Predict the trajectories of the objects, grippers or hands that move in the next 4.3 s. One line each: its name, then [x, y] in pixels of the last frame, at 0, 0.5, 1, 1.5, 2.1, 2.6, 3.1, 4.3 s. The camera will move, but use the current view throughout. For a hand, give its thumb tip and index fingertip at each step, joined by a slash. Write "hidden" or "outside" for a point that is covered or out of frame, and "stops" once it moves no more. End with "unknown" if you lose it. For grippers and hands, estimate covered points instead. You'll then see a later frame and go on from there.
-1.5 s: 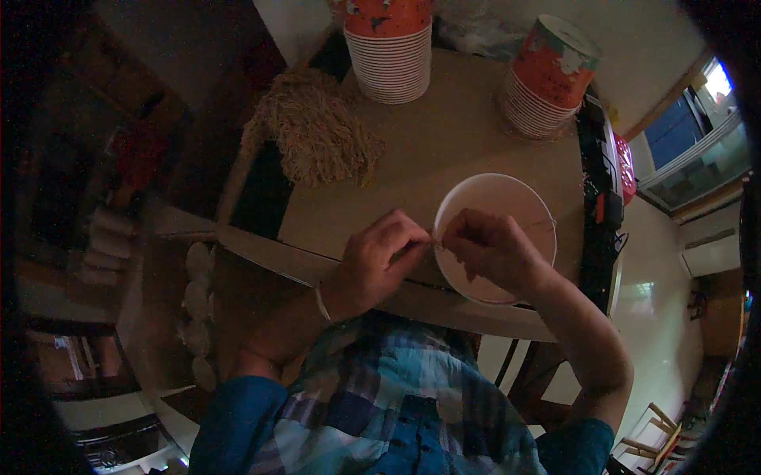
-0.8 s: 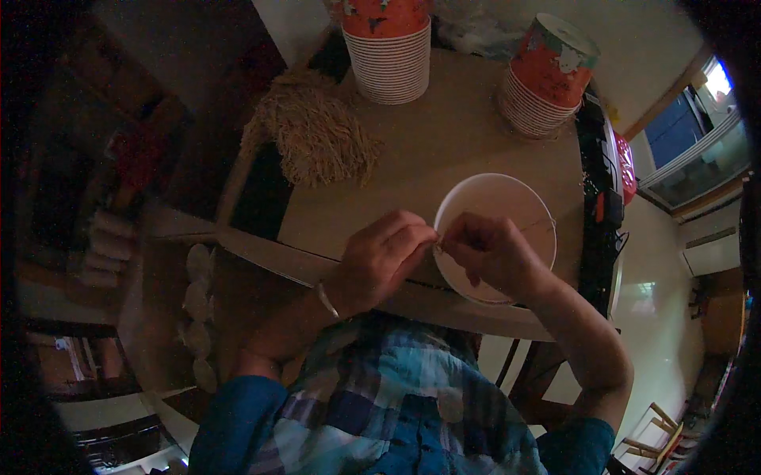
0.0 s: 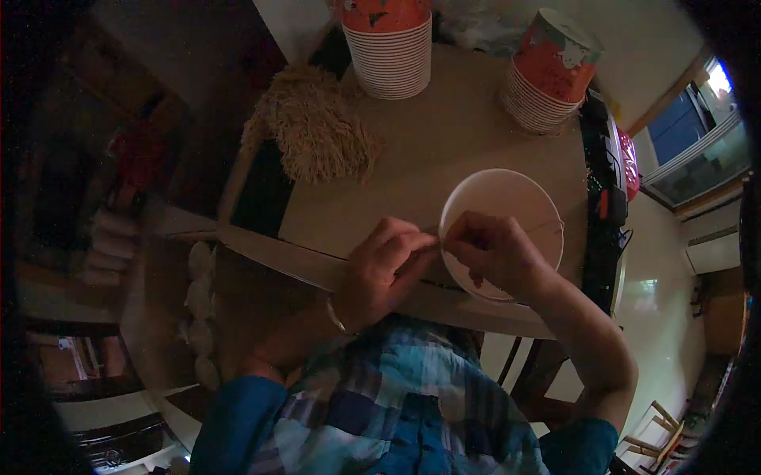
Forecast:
left hand: [426, 255]/[429, 241] [429, 253]/[434, 240] [431, 255]/[436, 243] [429, 250]/[432, 233] [430, 247]/[432, 234] [434, 256]/[436, 246] [436, 249]/[433, 243] [438, 243]/[443, 239]
right hand: [446, 245]/[445, 248] [447, 246]/[450, 248] [450, 249]/[448, 249] [452, 250]/[450, 250] [449, 251]/[447, 250] [448, 251]/[448, 251] [451, 250]/[455, 249] [459, 244]/[455, 233]

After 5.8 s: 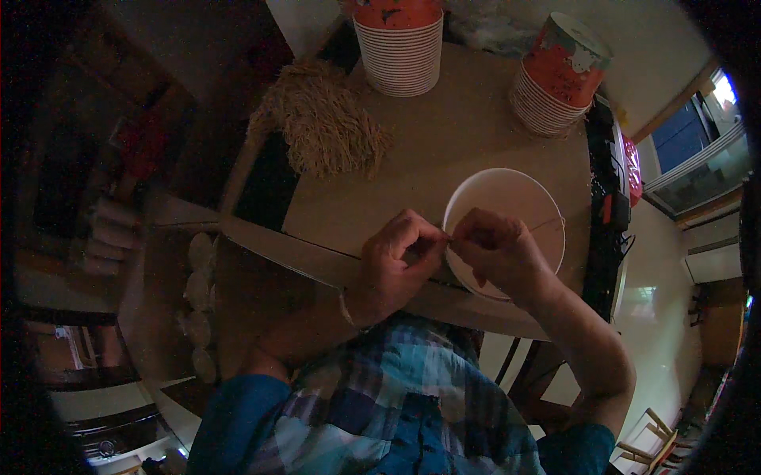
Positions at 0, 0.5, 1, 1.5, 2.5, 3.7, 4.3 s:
right hand: [453, 243]/[457, 245] [454, 253]/[454, 248] [456, 245]/[461, 240] [461, 250]/[459, 244] stops

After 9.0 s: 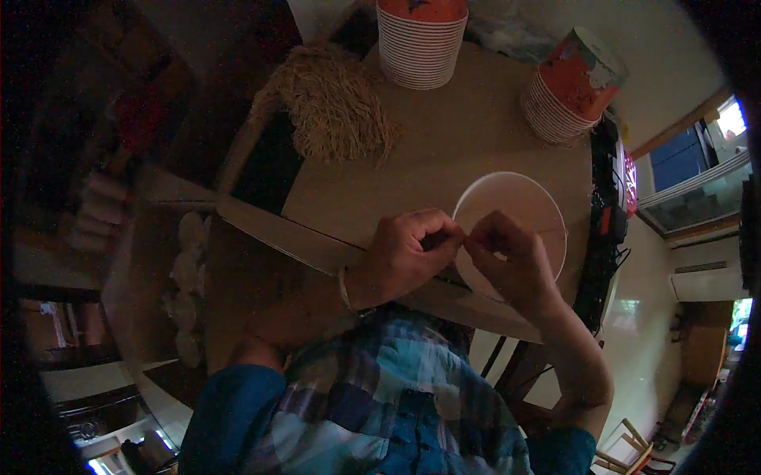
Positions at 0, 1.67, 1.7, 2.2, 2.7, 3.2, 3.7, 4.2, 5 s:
piece of tan twine: [546, 232] [481, 245] [482, 245] [552, 228] [552, 226] [558, 231] [558, 230] [558, 229] [479, 240]
right hand: [468, 249]/[476, 244] [483, 243]/[484, 235] [477, 242]/[479, 232] [478, 246]/[476, 240] [485, 246]/[483, 243] [486, 244]/[488, 238] stops

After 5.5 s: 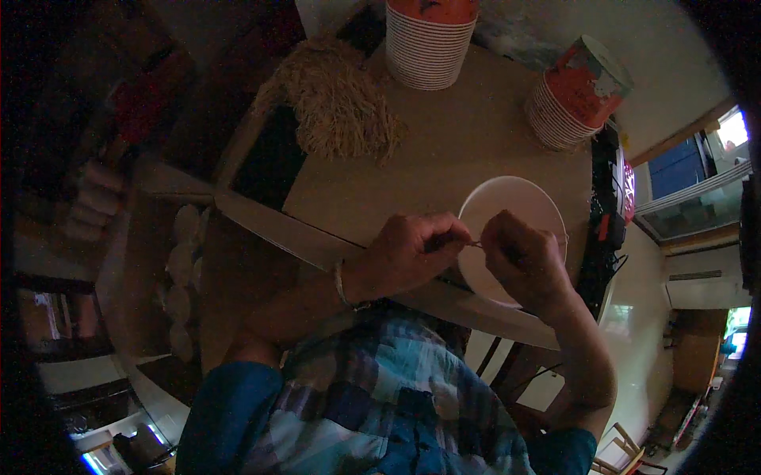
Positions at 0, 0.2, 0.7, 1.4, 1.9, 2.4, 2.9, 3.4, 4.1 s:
paper bucket with white interior: [512, 240] [513, 239] [511, 228] [509, 218] stops
piece of tan twine: [477, 245] [477, 244] [476, 247] [535, 211] [533, 209] [539, 206] [474, 250] [474, 250] [541, 212]
left hand: [460, 246]/[465, 237] [460, 245]/[465, 237] [460, 246]/[459, 242] [460, 241]/[461, 233] [462, 255]/[468, 234] [453, 255]/[454, 244] [441, 255]/[450, 247] [444, 249]/[450, 239] [453, 256]/[455, 240]
right hand: [491, 246]/[491, 244] [490, 245]/[491, 243] [491, 255]/[490, 250] [490, 260]/[491, 257] [482, 250]/[481, 243] [493, 247]/[482, 231] [493, 256]/[481, 241] [493, 250]/[486, 240] [487, 259]/[481, 251]

